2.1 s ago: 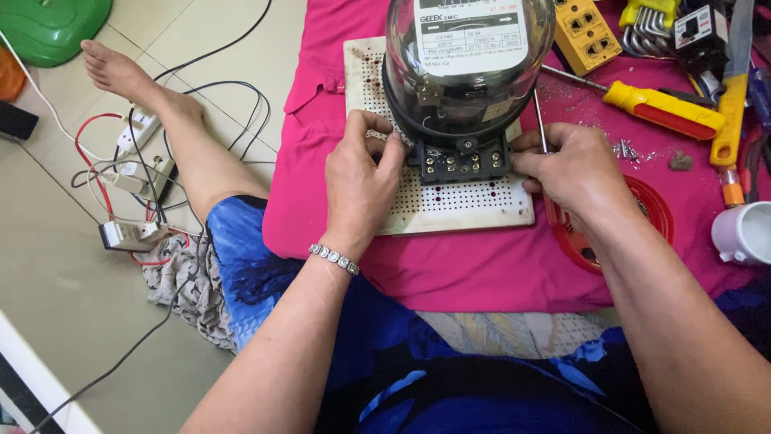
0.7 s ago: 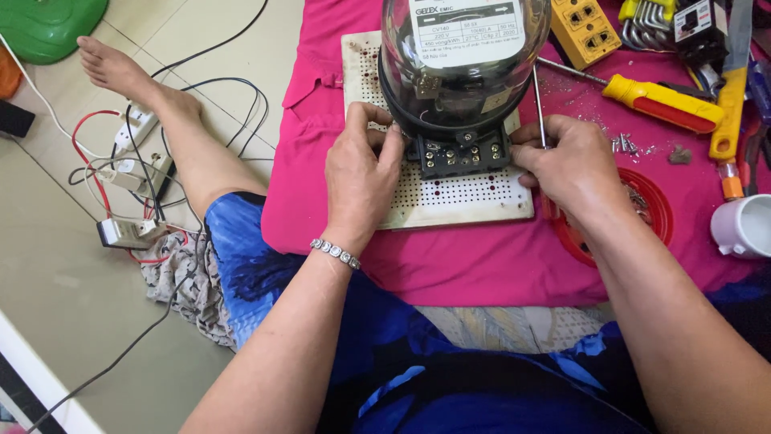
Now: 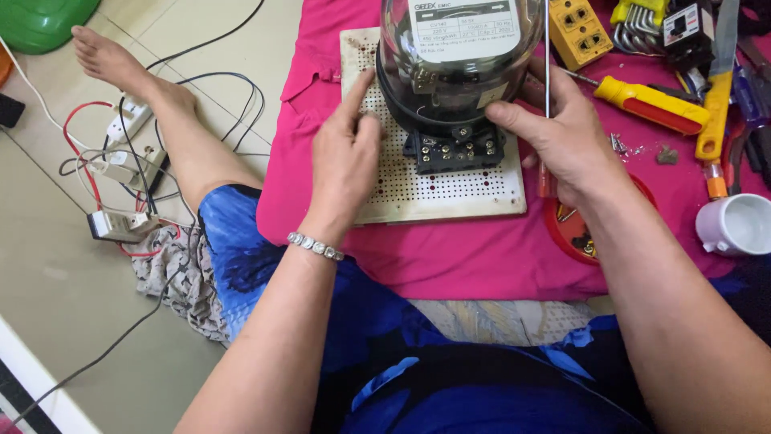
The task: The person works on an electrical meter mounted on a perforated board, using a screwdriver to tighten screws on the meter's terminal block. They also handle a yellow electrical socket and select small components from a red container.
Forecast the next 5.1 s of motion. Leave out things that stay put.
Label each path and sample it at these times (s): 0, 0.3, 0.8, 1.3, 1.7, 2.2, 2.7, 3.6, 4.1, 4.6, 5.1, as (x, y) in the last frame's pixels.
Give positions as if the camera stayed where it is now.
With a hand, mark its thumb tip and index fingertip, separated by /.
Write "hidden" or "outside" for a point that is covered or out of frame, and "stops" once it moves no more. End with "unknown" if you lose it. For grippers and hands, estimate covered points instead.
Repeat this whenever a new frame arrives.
electric meter with clear dome cover: (457, 63) (455, 61) (458, 45) (450, 41) (455, 41) stops
red-handled screwdriver: (547, 111) (541, 115) (543, 94) (533, 95) stops
left hand: (366, 124)/(367, 71) (378, 122)/(371, 69) (383, 104)/(374, 44) (380, 106)/(365, 52) (381, 100)/(374, 45) (375, 103)/(372, 52) stops
right hand: (492, 119)/(519, 62) (483, 117)/(518, 66) (491, 88)/(529, 44) (491, 70)/(514, 41) (489, 58)/(528, 4) (485, 57)/(527, 5) (481, 55)/(524, 2) (485, 49)/(523, 0) stops

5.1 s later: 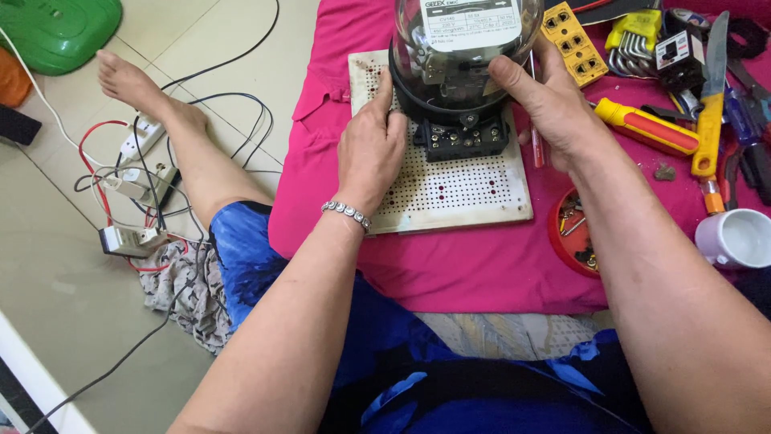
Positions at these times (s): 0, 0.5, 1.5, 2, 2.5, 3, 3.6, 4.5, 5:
red-handled screwdriver: (535, 115) (536, 114) (540, 107) (542, 101) stops
right hand: (499, 66)/(527, 30) (497, 68)/(530, 28) (542, 39)/(528, 26) stops

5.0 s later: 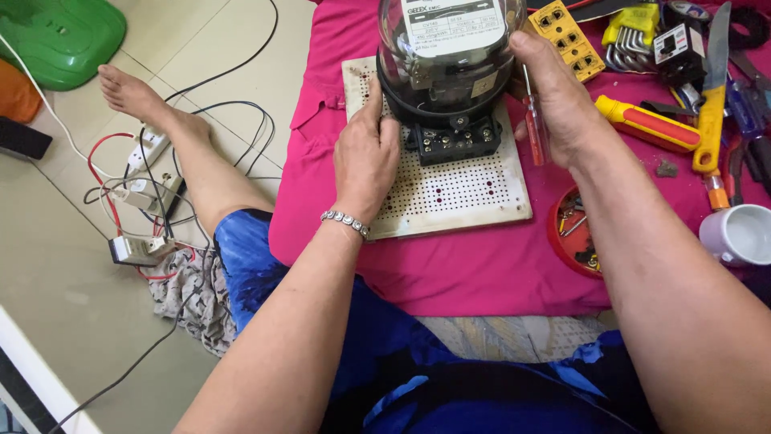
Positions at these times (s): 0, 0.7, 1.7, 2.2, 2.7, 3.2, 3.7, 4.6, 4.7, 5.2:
red-handled screwdriver: (530, 102) (528, 103) (528, 103) (535, 100) (534, 101) (533, 102) (532, 103) (532, 110) (532, 111) (530, 119)
right hand: (524, 42)/(506, 35) (521, 43)/(509, 29) (521, 41)/(514, 27) (525, 37)/(512, 22) (526, 38)/(515, 22) (526, 37)/(509, 30) (528, 41)/(510, 33) (539, 52)/(512, 43) (538, 52)/(513, 44) (520, 58)/(522, 42)

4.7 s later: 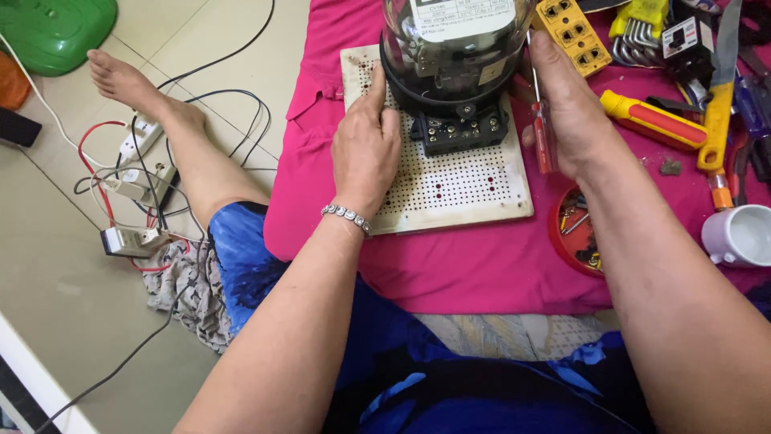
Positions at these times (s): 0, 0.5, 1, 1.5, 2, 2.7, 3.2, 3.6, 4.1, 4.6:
red-handled screwdriver: (538, 102) (535, 111) (537, 111) (534, 112) (534, 115) (532, 111) (536, 110) (532, 114) stops
right hand: (547, 41)/(519, 34) (528, 47)/(528, 32) (527, 45)/(530, 31) (524, 48)/(527, 31) (522, 49)/(526, 33) (502, 39)/(527, 3) (504, 43)/(526, 10) stops

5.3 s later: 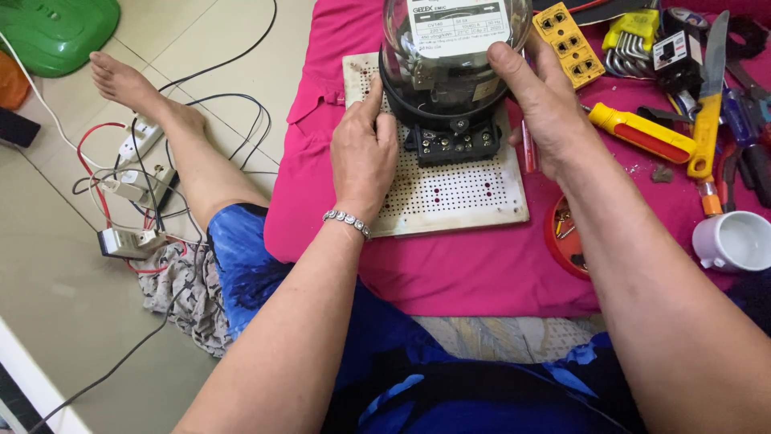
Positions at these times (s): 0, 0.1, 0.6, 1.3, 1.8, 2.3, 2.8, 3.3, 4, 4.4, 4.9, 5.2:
red-handled screwdriver: (526, 127) (528, 127) (527, 125) (533, 116) stops
right hand: (499, 53)/(520, 23) (499, 53)/(520, 23) (499, 55)/(518, 27) (514, 47)/(519, 34) (516, 49)/(514, 33) stops

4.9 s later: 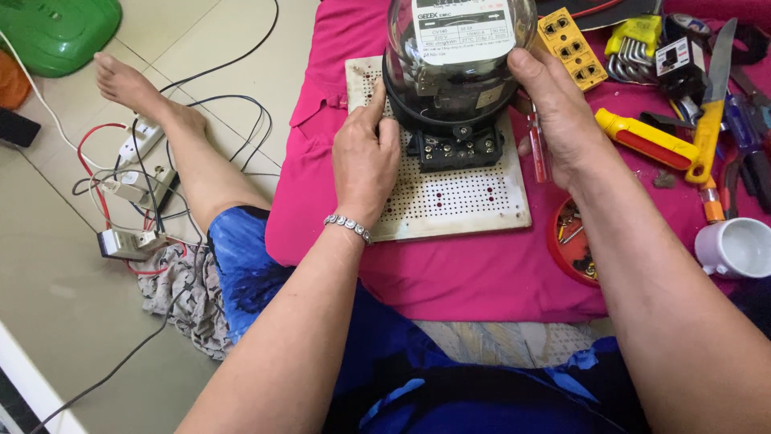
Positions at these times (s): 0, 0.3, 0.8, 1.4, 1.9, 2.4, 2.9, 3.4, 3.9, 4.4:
red-handled screwdriver: (535, 123) (534, 123) (535, 125) (536, 125) (586, 138) (610, 147) (612, 169) (606, 174) (619, 149) (635, 162)
round red container of small parts: (600, 235) (600, 235) (600, 235) (600, 235) (600, 235) (600, 235) (599, 235) (606, 246) (588, 216) (587, 216)
left hand: (382, 124)/(382, 80) (383, 125)/(380, 80) (383, 126)/(382, 83) (384, 125)/(383, 79) (370, 111)/(357, 73) (439, 168)/(436, 155) (542, 236)/(545, 219) (540, 241)/(540, 231) (531, 232)/(531, 223) (526, 232)/(530, 221)
right hand: (521, 61)/(521, 43) (520, 61)/(520, 43) (518, 61)/(521, 44) (523, 60)/(522, 44) (579, 126)/(566, 115) (608, 151)/(597, 144) (601, 174)/(599, 160) (599, 205)/(596, 168) (621, 167)/(614, 149) (636, 174)/(625, 165)

